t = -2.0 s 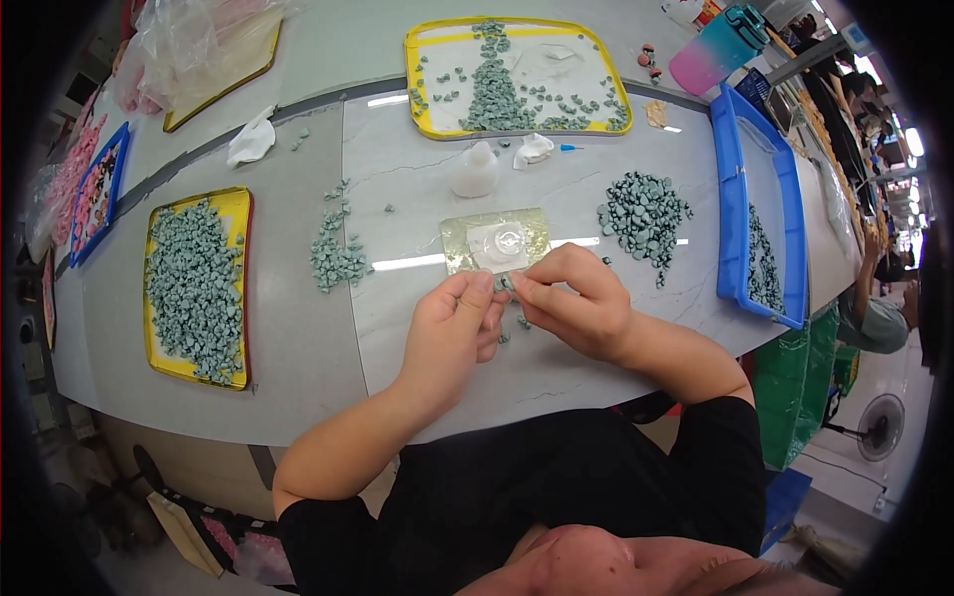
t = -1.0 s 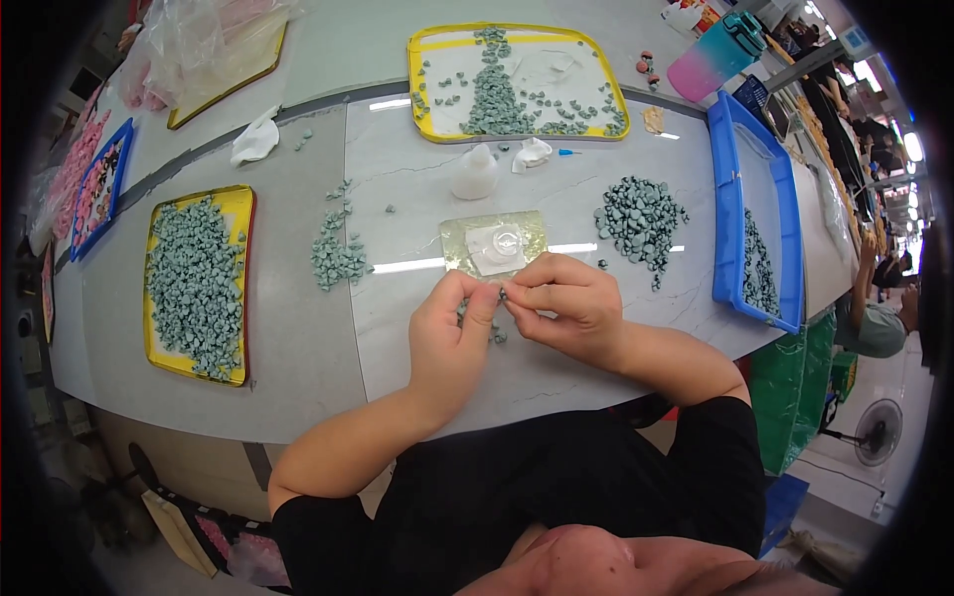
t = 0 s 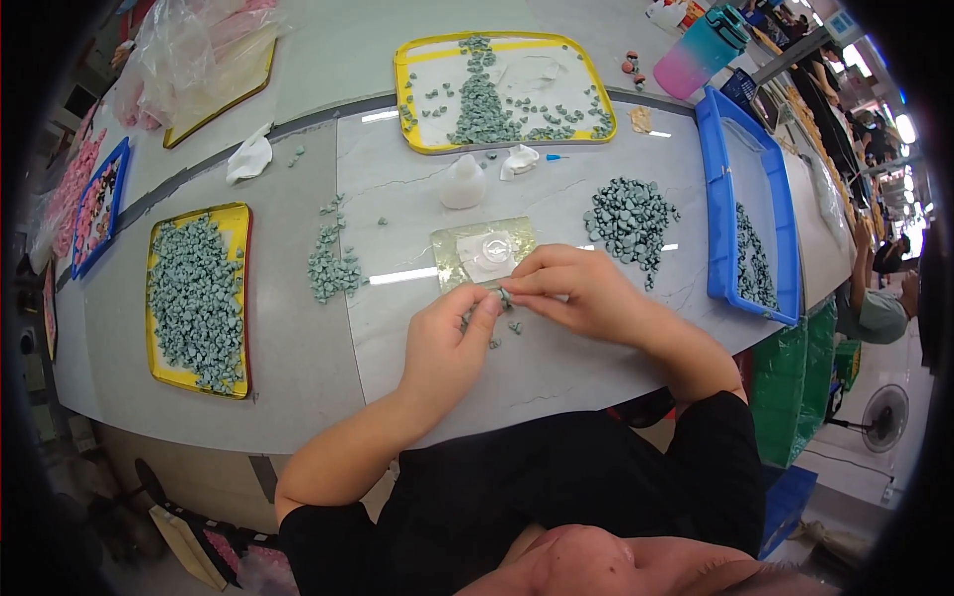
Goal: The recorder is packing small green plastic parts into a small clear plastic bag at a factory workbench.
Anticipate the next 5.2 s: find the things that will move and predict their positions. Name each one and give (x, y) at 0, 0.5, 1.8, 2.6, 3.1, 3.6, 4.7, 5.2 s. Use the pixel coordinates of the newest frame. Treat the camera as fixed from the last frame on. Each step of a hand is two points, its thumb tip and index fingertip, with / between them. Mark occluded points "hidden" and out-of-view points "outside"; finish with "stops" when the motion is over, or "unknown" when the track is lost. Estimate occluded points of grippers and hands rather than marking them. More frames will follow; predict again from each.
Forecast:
small green plastic cap: (590, 265) (594, 266) (501, 251) (494, 257) (476, 292) (465, 304) hidden hidden
handful of green plastic parts: (467, 317) (458, 303) (447, 303) (426, 303) (428, 309) (423, 316) (433, 315) (411, 300)
left hand: (495, 298)/(496, 311) (493, 294)/(508, 293) (481, 294)/(489, 283) (459, 282)/(471, 281) (454, 283)/(463, 306) (449, 289)/(456, 315) (476, 306)/(460, 317) (404, 274)/(416, 255)
right hand: (531, 296)/(517, 278) (601, 274)/(595, 259) (530, 274)/(515, 251) (505, 266)/(506, 254) (492, 301)/(492, 290) (483, 319)/(479, 307) (579, 234)/(577, 220) (570, 228)/(571, 222)

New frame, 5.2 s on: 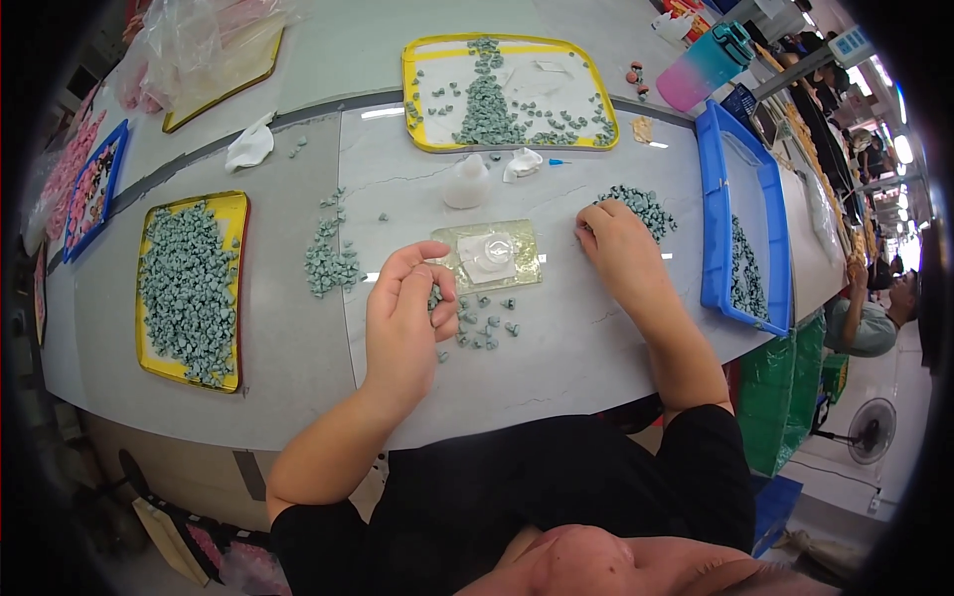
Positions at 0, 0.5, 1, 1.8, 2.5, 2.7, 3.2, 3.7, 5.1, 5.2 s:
small green plastic cap: hidden (567, 273) (561, 305) (495, 305) (477, 298) (508, 250) (515, 255) (509, 276) hidden hidden
handful of green plastic parts: (434, 297) (442, 295) (463, 302) (458, 325) (419, 334) (432, 309) hidden hidden (479, 321) (477, 320)
left hand: (429, 269)/(441, 250) (465, 280)/(480, 279) (493, 287)/(508, 280) (489, 309)/(507, 300) (452, 320)/(467, 304) (467, 296)/(478, 279) (476, 278)/(481, 300) (480, 282)/(491, 307) (512, 303)/(505, 326) (511, 299)/(505, 325)
right hand: (586, 233)/(587, 226) (590, 233)/(584, 220) (572, 318)/(568, 300) (512, 316)/(504, 300) (494, 311)/(481, 296) (541, 273)/(522, 250) (548, 281)/(534, 256) (522, 287)/(517, 282) (608, 225)/(598, 207) (610, 228)/(600, 210)

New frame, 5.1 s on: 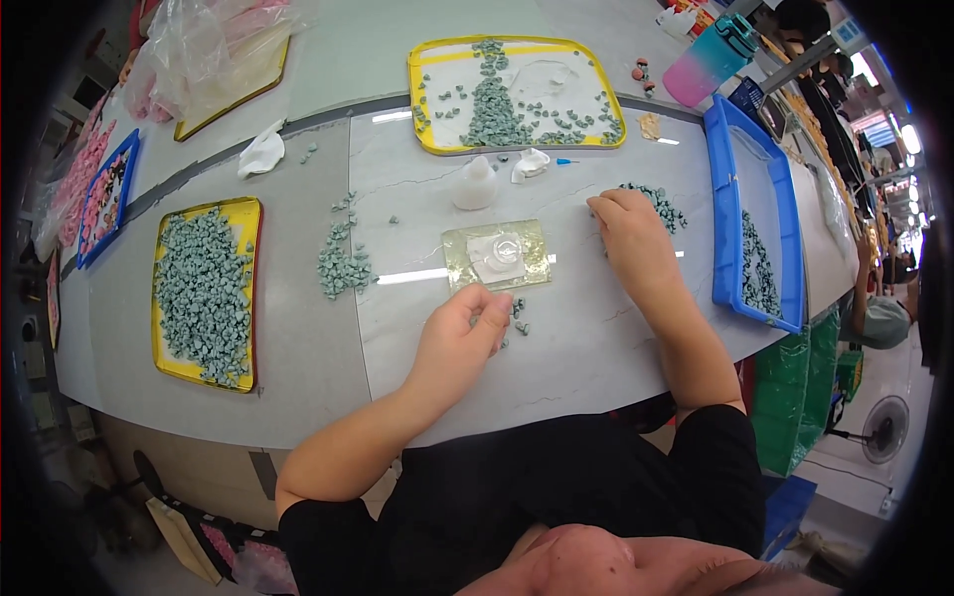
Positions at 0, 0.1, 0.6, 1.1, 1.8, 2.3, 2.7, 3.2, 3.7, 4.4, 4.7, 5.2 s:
small green plastic cap: hidden hidden (576, 207) (570, 228) (511, 243) (500, 264) (517, 293) (537, 279) (523, 299) (506, 304) (506, 300) hidden
handful of green plastic parts: (474, 317) (473, 316) (470, 313) (466, 308) (436, 316) (406, 324) (410, 355) hidden hidden hidden hidden (488, 320)
left hand: (506, 299)/(500, 322) (505, 295)/(501, 321) (506, 297)/(498, 314) (498, 295)/(493, 306) (474, 277)/(492, 275) (433, 310)/(444, 295) (450, 340)/(468, 320) (490, 282)/(501, 319) (502, 274)/(504, 326) (488, 292)/(494, 330) (487, 288)/(499, 326) (520, 297)/(507, 333)
right hand: (605, 220)/(594, 203) (607, 223)/(597, 206) (587, 216)/(585, 205) (579, 237)/(579, 230) (544, 272)/(522, 246) (524, 284)/(513, 270) (533, 308)/(528, 290) (552, 293)/(550, 278) (543, 321)/(544, 303) (518, 319)/(515, 306) (522, 310)/(513, 296) (622, 231)/(609, 215)

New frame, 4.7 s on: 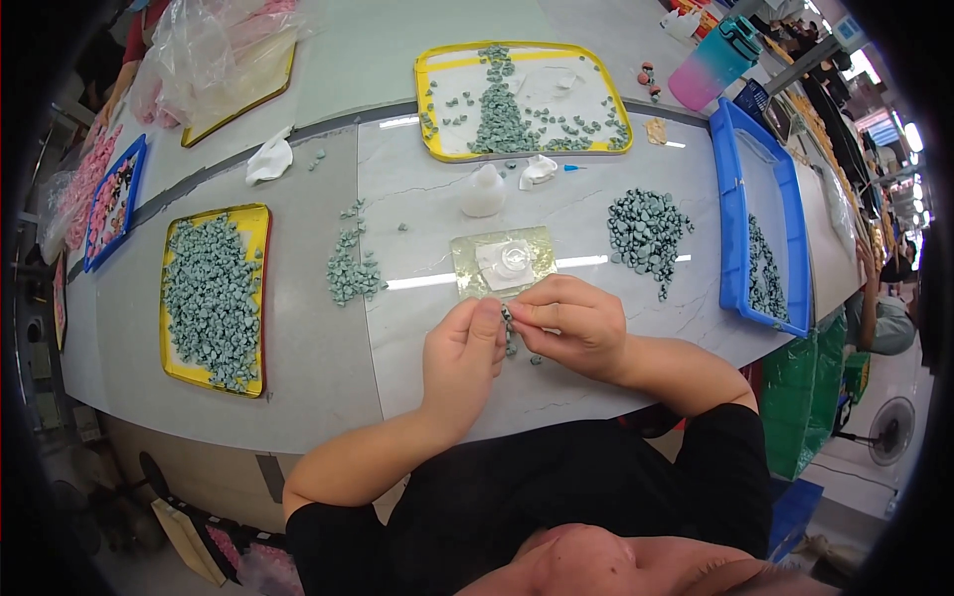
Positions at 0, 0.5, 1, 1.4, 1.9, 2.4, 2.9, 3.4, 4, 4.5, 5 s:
small green plastic cap: hidden (625, 257) (601, 263) (534, 317) (525, 271) (524, 261) (531, 271) (539, 274) (528, 307) (517, 318) (511, 323)
handful of green plastic parts: hidden (488, 329) (491, 312) (480, 311) (465, 309) (451, 308) (459, 310) hidden hidden hidden hidden
left hand: (487, 299)/(499, 337) (520, 308)/(507, 342) (520, 298)/(536, 304) (521, 309)/(531, 319) (479, 302)/(503, 298) (477, 290)/(488, 286) (488, 293)/(501, 285) (490, 288)/(506, 304) (502, 292)/(492, 345) (504, 300)/(487, 353) (494, 302)/(490, 360)
right hand: (522, 320)/(512, 308) (623, 241)/(610, 225) (608, 273)/(605, 259) (547, 328)/(547, 316) (547, 287)/(538, 267) (557, 290)/(533, 259) (545, 274)/(539, 268) (550, 278)/(546, 282) (547, 315)/(545, 304) (550, 341)/(537, 315) (523, 345)/(525, 329)

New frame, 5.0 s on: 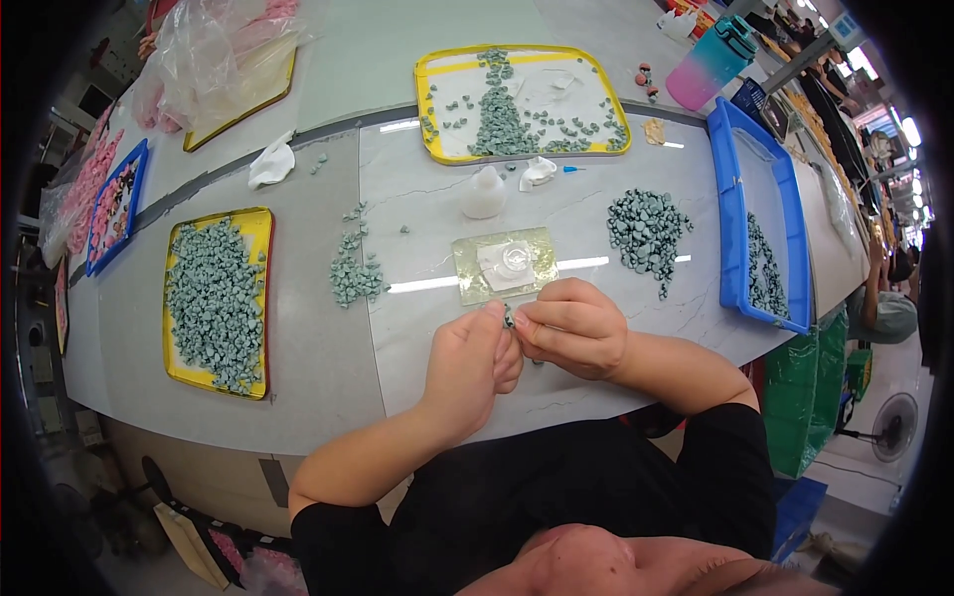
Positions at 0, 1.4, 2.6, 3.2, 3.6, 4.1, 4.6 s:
small green plastic cap: hidden hidden (534, 301) (518, 257) (527, 264) (531, 265) (521, 285)
handful of green plastic parts: hidden hidden (489, 316) (468, 315) (460, 313) hidden hidden
left hand: (492, 298)/(489, 354) (537, 314)/(522, 360) (519, 297)/(533, 302) (499, 299)/(507, 290) (491, 293)/(494, 279) (489, 292)/(495, 312) (485, 286)/(494, 328)
right hand: (521, 340)/(523, 324) (627, 256)/(617, 239) (549, 310)/(546, 298) (550, 283)/(532, 258) (555, 292)/(539, 270) (547, 279)/(548, 267) (534, 287)/(538, 291)

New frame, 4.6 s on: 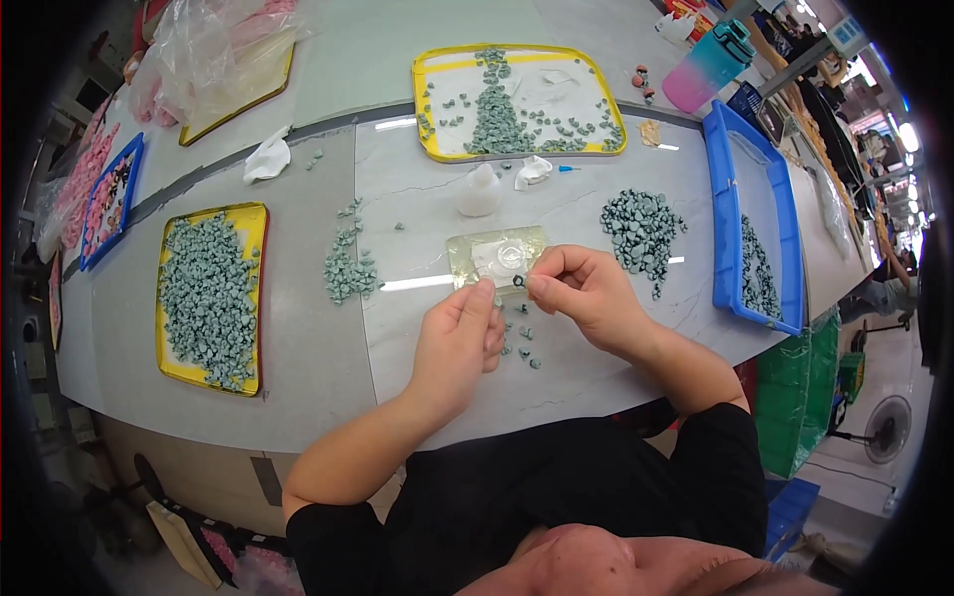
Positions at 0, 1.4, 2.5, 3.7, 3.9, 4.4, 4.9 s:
small green plastic cap: (519, 280) (511, 301) (506, 312) hidden hidden hidden hidden
small green plastic cap: hidden hidden hidden hidden hidden (534, 296) (508, 301)
left hand: (483, 281)/(491, 323) (488, 289)/(505, 316) (495, 309)/(492, 326) (511, 302)/(511, 329) (498, 292)/(506, 300) (516, 301)/(533, 303) (497, 303)/(502, 305)
right hand: (531, 283)/(535, 286) (529, 318)/(528, 302) (517, 321)/(512, 309) (628, 236)/(621, 225) (624, 245)/(622, 235) (553, 301)/(540, 282) (529, 306)/(517, 295)

